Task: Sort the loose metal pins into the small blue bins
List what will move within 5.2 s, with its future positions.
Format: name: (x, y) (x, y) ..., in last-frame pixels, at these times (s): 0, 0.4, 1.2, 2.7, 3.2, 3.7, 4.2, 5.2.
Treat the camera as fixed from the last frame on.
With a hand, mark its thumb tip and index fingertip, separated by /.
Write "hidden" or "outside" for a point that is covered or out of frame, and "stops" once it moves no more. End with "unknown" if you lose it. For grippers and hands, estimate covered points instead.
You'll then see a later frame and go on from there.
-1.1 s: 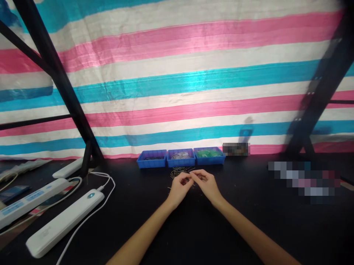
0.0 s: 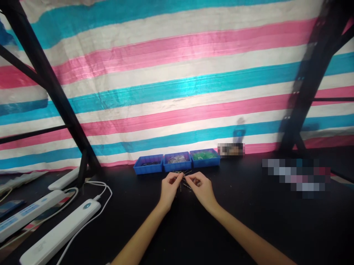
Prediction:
small metal pin: (183, 175) (154, 159) hidden hidden hidden hidden hidden hidden
left hand: (183, 176)/(184, 177) (156, 161)/(155, 160) (161, 164)/(160, 159) (181, 185)/(181, 185) (179, 181)/(179, 182) (182, 182)/(182, 183) (184, 183)/(184, 185) (186, 185)/(187, 186)
right hand: (188, 178)/(187, 181) (184, 187)/(181, 187) (186, 194)/(185, 177) (187, 195)/(183, 185) (189, 193)/(185, 188) (190, 190)/(185, 182) (189, 188)/(185, 183) (191, 183)/(187, 183)

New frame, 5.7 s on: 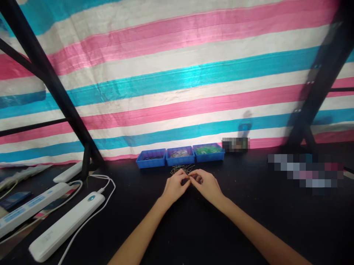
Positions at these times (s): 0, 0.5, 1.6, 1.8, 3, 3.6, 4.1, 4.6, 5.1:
left hand: (190, 180)/(191, 182) (190, 179)/(191, 182) (189, 177)/(189, 180) (189, 175)/(189, 179) (189, 175)/(192, 173) (188, 174)/(192, 174) stops

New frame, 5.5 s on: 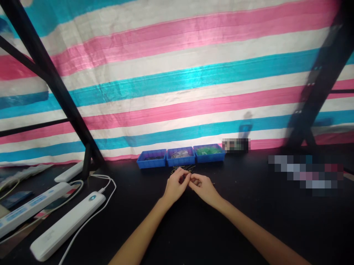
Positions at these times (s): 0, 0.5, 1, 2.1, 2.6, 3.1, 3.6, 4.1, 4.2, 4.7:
small metal pin: (190, 174) (191, 175) (191, 175) (189, 172) (190, 170) (191, 170) (161, 158) hidden hidden hidden
left hand: (190, 175)/(192, 176) (190, 176)/(191, 176) (190, 176)/(191, 177) (187, 172)/(188, 176) (188, 172)/(188, 171) (190, 174)/(189, 173) (163, 159)/(160, 157) (156, 158)/(154, 155) (155, 159)/(153, 155) (163, 160)/(160, 155)
right hand: (188, 181)/(187, 185) (188, 181)/(187, 184) (188, 182)/(187, 184) (192, 174)/(191, 175) (194, 171)/(193, 172) (195, 170)/(193, 171) (193, 179)/(191, 178) (193, 182)/(190, 181) (192, 183)/(190, 182) (189, 186)/(190, 176)

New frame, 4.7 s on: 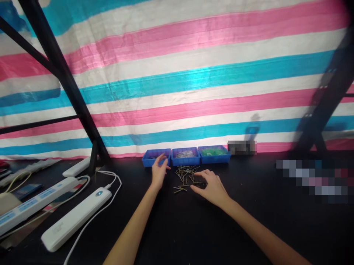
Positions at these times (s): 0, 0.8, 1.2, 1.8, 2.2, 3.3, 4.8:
left hand: (168, 160)/(165, 154) (192, 182)/(192, 184) (192, 181)/(191, 184) (193, 180)/(193, 183) (193, 182)/(193, 184) (196, 184)/(197, 180) (194, 172)/(194, 172)
right hand: (194, 186)/(195, 176) (196, 187)/(195, 187) (197, 185)/(196, 187) (198, 185)/(197, 185) (198, 185)/(197, 186) (197, 177)/(196, 179) (197, 174)/(195, 176)

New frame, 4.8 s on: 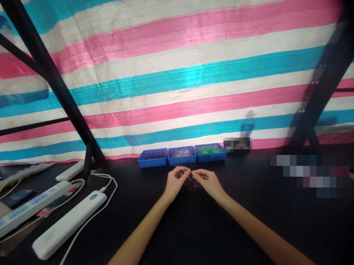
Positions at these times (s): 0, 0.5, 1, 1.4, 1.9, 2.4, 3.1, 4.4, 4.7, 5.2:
small metal pin: (191, 172) (194, 173) (182, 165) (162, 157) hidden hidden hidden hidden hidden hidden
left hand: (190, 172)/(190, 172) (195, 177)/(195, 177) (183, 166)/(183, 164) (164, 159)/(162, 156) (165, 160)/(164, 155) (166, 160)/(164, 154) (168, 164)/(163, 154) (164, 167)/(161, 155) stops
right hand: (193, 174)/(191, 175) (195, 172)/(193, 172) (193, 174)/(191, 175) (193, 177)/(190, 178) (192, 180)/(189, 181) (191, 182)/(188, 183) (191, 183)/(188, 184) (190, 185)/(188, 187) (190, 187)/(187, 188) (190, 190)/(187, 191)

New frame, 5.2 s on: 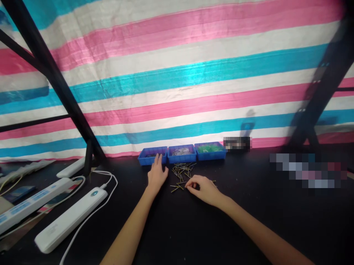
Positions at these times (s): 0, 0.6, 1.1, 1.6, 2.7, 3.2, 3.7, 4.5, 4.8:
left hand: (166, 167)/(163, 154) (186, 178)/(186, 176) (188, 184)/(187, 178) (187, 180)/(190, 179) stops
right hand: (190, 188)/(187, 189) (191, 184)/(189, 183) (197, 180)/(201, 174) (200, 181)/(202, 176) (198, 184)/(191, 184) (199, 183)/(191, 183) (198, 183)/(191, 184) (195, 184)/(193, 181) (198, 183)/(193, 181)

